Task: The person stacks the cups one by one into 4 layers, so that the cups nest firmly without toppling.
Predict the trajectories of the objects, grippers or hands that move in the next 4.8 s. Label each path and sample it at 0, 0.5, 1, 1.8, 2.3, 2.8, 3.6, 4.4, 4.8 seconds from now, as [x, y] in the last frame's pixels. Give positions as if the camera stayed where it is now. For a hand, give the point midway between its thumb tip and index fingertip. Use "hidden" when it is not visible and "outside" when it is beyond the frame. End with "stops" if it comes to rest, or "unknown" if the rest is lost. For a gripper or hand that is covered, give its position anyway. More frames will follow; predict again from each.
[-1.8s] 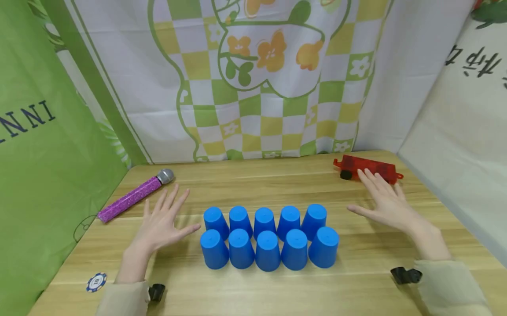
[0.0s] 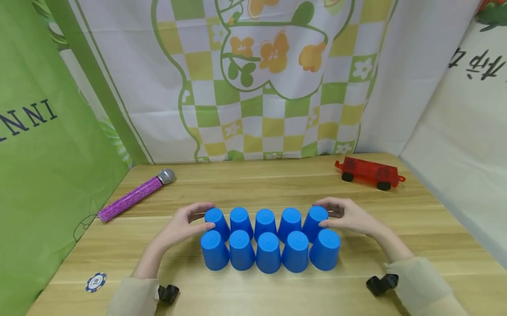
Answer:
blue plastic cup: [315, 220] [317, 218] [320, 208] [301, 198] [297, 195] [293, 195] [286, 196] [280, 195] [280, 195]
blue plastic cup: [216, 222] [217, 222] [215, 222] [210, 213] [216, 208] [228, 199] [252, 196] [259, 195] [259, 195]
left hand: [218, 213] [219, 214] [218, 214] [211, 202] [219, 196] [231, 188] [256, 187] [264, 187] [264, 187]
right hand: [319, 213] [321, 210] [324, 197] [304, 188] [300, 185] [296, 186] [288, 189] [282, 186] [282, 185]

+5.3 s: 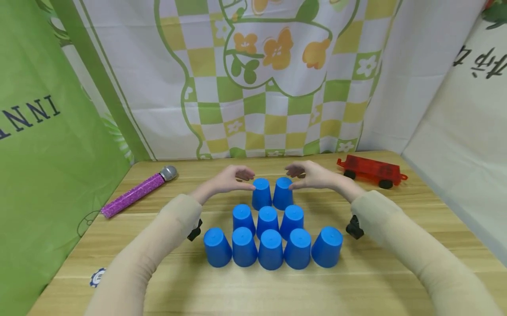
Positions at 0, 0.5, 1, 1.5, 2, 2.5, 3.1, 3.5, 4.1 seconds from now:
blue plastic cup: [293, 219] [293, 219] [293, 219] [293, 219] [293, 219] [293, 218] [295, 216] [308, 207] [319, 194]
left hand: [258, 181] [238, 174] [223, 177] [218, 187] [233, 202] [240, 207] [246, 212] stops
right hand: [290, 178] [307, 177] [309, 195] [303, 208] [296, 215] [294, 216] [298, 211] [311, 198] [322, 185]

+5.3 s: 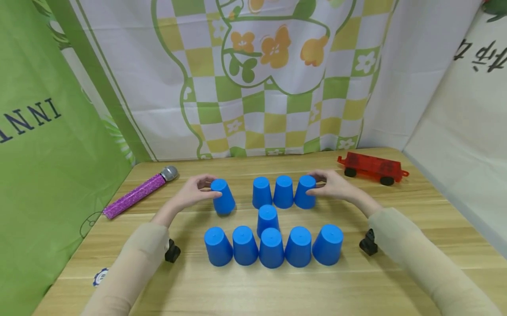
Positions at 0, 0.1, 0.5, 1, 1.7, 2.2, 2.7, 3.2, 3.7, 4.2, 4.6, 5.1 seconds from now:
blue plastic cup: [223, 197] [223, 195] [230, 194] [238, 193] [241, 195] stops
left hand: [224, 187] [225, 186] [233, 186] [240, 185] [244, 186] [244, 186] [241, 187] [232, 183] [215, 178] [195, 187] [193, 201] [216, 227]
right hand: [309, 184] [309, 184] [309, 184] [309, 184] [308, 184] [314, 179] [338, 181] [347, 200] [339, 217] [334, 231] [331, 232] [331, 234]

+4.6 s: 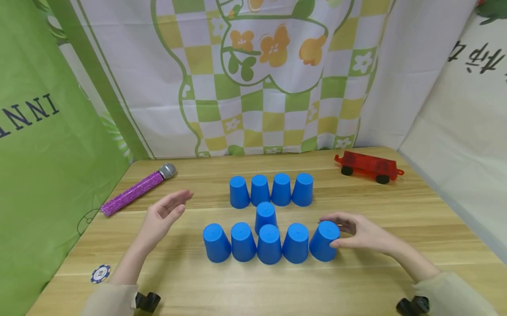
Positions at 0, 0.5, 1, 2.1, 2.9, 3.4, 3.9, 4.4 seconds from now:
blue plastic cup: [325, 241] [325, 240] [329, 231] [322, 177] [296, 165] stops
blue plastic cup: [216, 242] [216, 242] [217, 242] [202, 227] [210, 208] [222, 187] [237, 171] [246, 168]
left hand: [191, 198] [214, 224] [221, 231] [203, 216] [212, 197] [224, 175] [241, 161] [250, 159]
right hand: [328, 229] [328, 231] [334, 219] [326, 167] [299, 154] stops

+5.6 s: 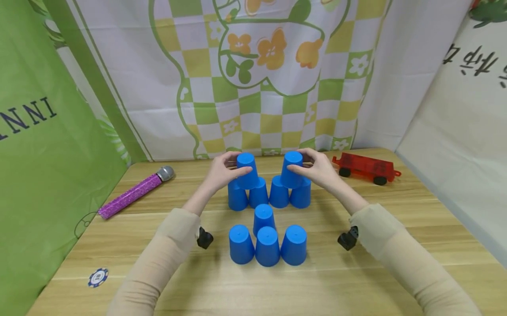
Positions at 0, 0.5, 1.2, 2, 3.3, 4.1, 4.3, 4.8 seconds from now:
blue plastic cup: [294, 245] [294, 245] [294, 245] [294, 245] [294, 245] [307, 189] [299, 174] [280, 149]
left hand: [250, 162] [242, 162] [224, 168] [220, 193] [247, 232] stops
right hand: [295, 159] [309, 157] [315, 195] [298, 229] [295, 235] [311, 179] [305, 162] [284, 137]

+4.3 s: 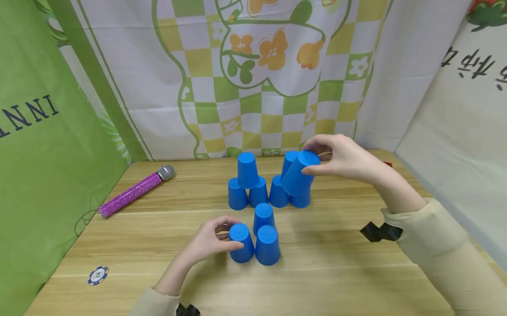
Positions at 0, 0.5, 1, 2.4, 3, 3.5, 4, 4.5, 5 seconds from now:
blue plastic cup: [300, 173] [281, 149] [272, 149] [269, 168] stops
right hand: [305, 162] [285, 137] [273, 139] [268, 157] [270, 150] [291, 136] [301, 173] [293, 213] [276, 233]

